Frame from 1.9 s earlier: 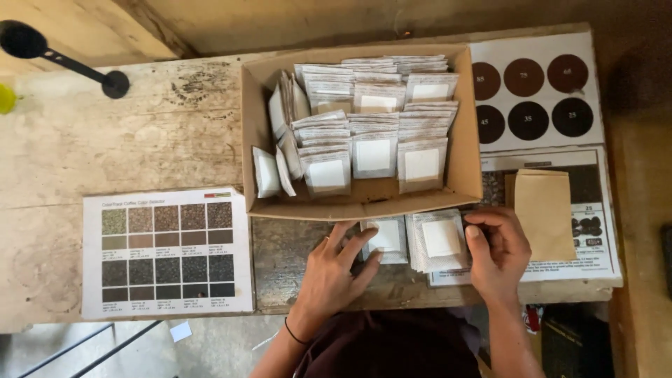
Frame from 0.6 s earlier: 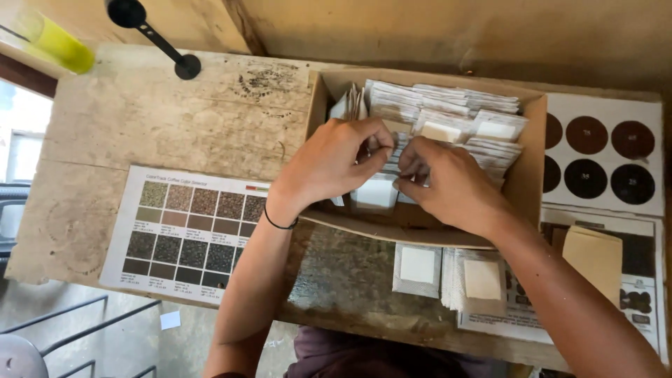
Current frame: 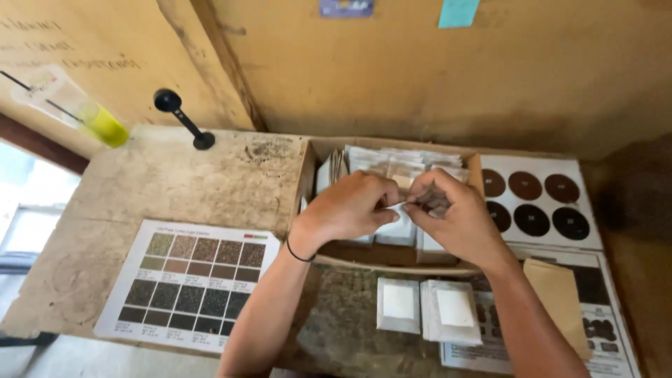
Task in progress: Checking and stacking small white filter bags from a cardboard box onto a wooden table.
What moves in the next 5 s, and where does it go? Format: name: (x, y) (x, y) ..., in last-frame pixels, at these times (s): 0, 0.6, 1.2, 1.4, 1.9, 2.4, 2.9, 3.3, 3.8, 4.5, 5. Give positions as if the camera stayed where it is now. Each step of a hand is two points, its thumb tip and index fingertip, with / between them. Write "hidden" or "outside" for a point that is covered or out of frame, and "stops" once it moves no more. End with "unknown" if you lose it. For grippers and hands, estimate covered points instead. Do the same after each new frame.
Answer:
small white filter bag: (397, 209) (425, 215) (418, 226) (419, 226) (417, 229) (417, 232) (419, 237) (417, 224) (413, 213) (425, 222) (426, 224)
left hand: (392, 216)/(388, 211) (409, 217)/(405, 208) (416, 223)/(419, 209) (415, 219)/(415, 209) (419, 222)/(423, 211) (417, 218)/(418, 217) (425, 224)/(431, 217) (424, 232)/(423, 218) (414, 220)/(411, 198) (413, 223)/(399, 231) (422, 240)/(419, 222)
right hand: (409, 207)/(413, 193) (442, 217)/(442, 197) (434, 219)/(435, 208) (439, 212)/(435, 213) (426, 229)/(427, 220) (427, 224)/(426, 214) (428, 225)/(425, 223) (437, 215)/(431, 211) (441, 213)/(432, 188) (435, 219)/(438, 202) (442, 208)/(437, 194)

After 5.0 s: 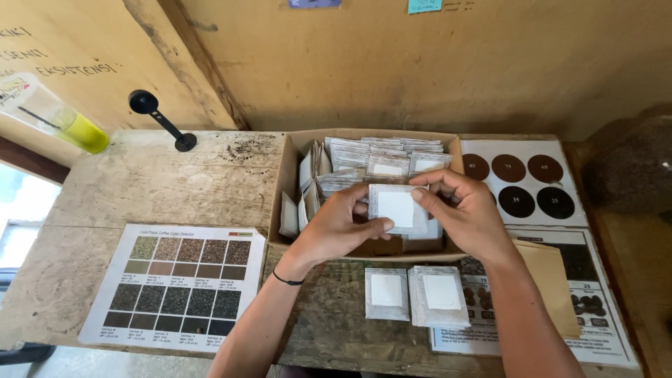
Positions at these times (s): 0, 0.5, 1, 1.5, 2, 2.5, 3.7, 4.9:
small white filter bag: (398, 209) (403, 212) (401, 217) (394, 208) (393, 204) (395, 203) (410, 208) (384, 285)
left hand: (395, 224)/(392, 208) (381, 214)/(378, 210) (390, 225)/(385, 216) (388, 224)/(383, 210) (384, 216)/(380, 205) (386, 216)/(380, 206) (377, 198)/(372, 177) (370, 290)/(369, 288)
right hand: (413, 191)/(408, 179) (409, 194)/(407, 176) (402, 180)/(400, 168) (398, 172)/(398, 166) (403, 186)/(405, 173) (398, 206)/(401, 172) (410, 209)/(410, 204) (409, 288)/(402, 258)

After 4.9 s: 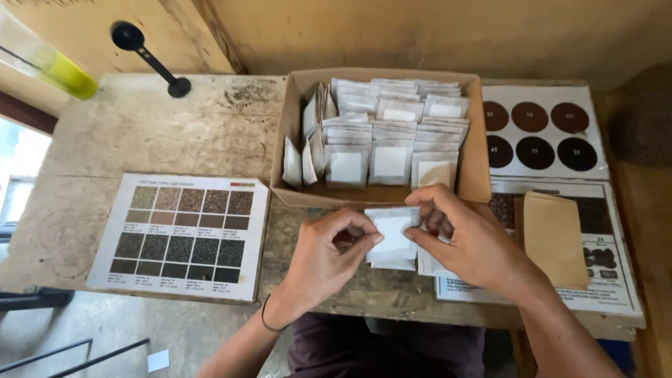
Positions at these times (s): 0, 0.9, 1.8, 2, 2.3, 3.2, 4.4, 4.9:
small white filter bag: (309, 164) (309, 164) (309, 164) (309, 164) (309, 164) hidden (405, 134) (408, 150)
left hand: (379, 237)/(377, 234) (386, 244)/(384, 246) (404, 259)/(397, 250) (403, 258)/(396, 251) (404, 268)/(392, 249) (318, 162)/(305, 142) (388, 144)/(393, 94) (404, 140)/(401, 131)
right hand: (419, 236)/(412, 205) (426, 226)/(425, 227) (431, 229)/(432, 228) (431, 228)/(431, 229) (431, 236)/(432, 231) (371, 178)/(363, 166) (419, 135)/(416, 117) (418, 141)/(415, 124)

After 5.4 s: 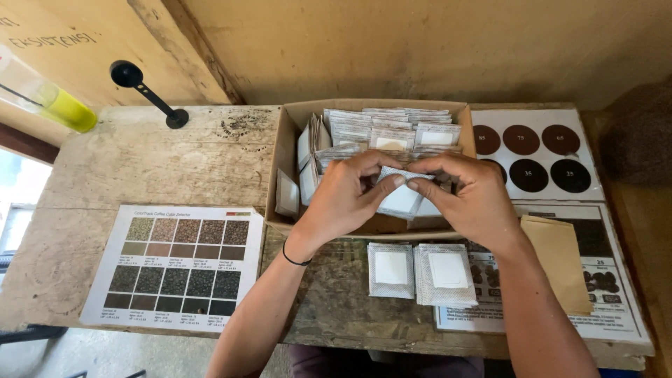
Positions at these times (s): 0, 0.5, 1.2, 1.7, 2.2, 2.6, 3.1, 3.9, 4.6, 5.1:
small white filter bag: (403, 193) (399, 194) (399, 197) (397, 200) (398, 195) (403, 185) (396, 182) (405, 178) (399, 186) (393, 177)
left hand: (398, 177)/(404, 168) (395, 176)/(402, 169) (397, 169)/(400, 168) (397, 174)/(401, 174) (396, 179)/(391, 182) (392, 175)/(388, 167) (382, 169)/(385, 153) (400, 169)/(395, 178) (386, 176)/(386, 161) (386, 166)/(387, 154)
right hand: (411, 179)/(408, 167) (410, 180)/(410, 167) (413, 177)/(408, 166) (408, 179)/(404, 167) (413, 178)/(408, 166) (420, 177)/(422, 151) (426, 170)/(409, 162) (415, 179)/(413, 172) (414, 171)/(414, 160) (411, 198)/(407, 143)

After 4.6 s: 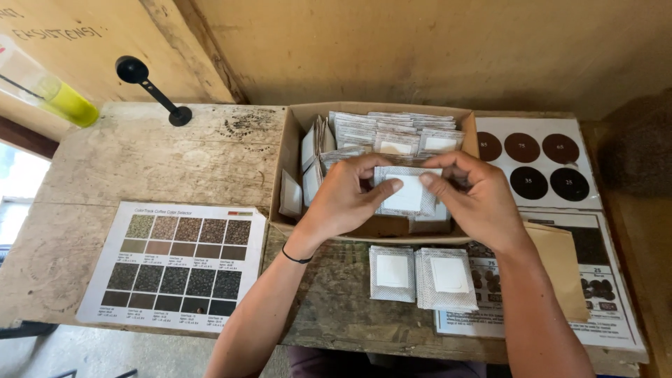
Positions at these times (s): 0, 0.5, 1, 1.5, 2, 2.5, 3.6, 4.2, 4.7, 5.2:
small white filter bag: (406, 190) (400, 181) (399, 172) (389, 162) (413, 164) (406, 188) (403, 208) (414, 193) (411, 179) (409, 181)
left hand: (394, 180)/(393, 165) (394, 170)/(394, 158) (395, 186)/(390, 158) (385, 178)/(375, 147) (370, 175)/(373, 166) (401, 188)/(397, 176) (396, 175)/(389, 199) (402, 205)/(401, 179) (390, 149)/(405, 185) (404, 182)/(394, 187)
right hand: (422, 176)/(421, 165) (418, 202)/(415, 148) (415, 196)/(419, 149) (446, 160)/(435, 160) (421, 174)/(424, 186) (418, 187)/(418, 180) (416, 183)/(411, 158) (415, 193)/(417, 154) (420, 188)/(416, 184) (425, 188)/(438, 142)

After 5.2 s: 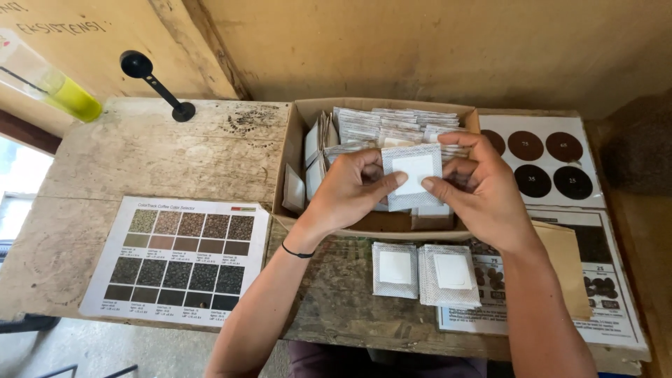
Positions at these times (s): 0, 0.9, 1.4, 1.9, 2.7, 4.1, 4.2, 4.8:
small white filter bag: (413, 176) (395, 261) (393, 272) (394, 270) stops
left hand: (408, 176)/(398, 182) (379, 272)/(370, 257) (381, 275)/(371, 276) (378, 274)/(375, 264) (407, 300)/(398, 281) (428, 317)/(419, 291) (423, 320)/(416, 299) (270, 159)/(280, 155)
right hand: (428, 184)/(442, 137) (415, 263)/(426, 222) (412, 280)/(411, 260) (428, 284)/(423, 274) (451, 303)/(445, 274) (448, 295)/(445, 279) (447, 294)/(444, 280) (333, 216)/(323, 213)

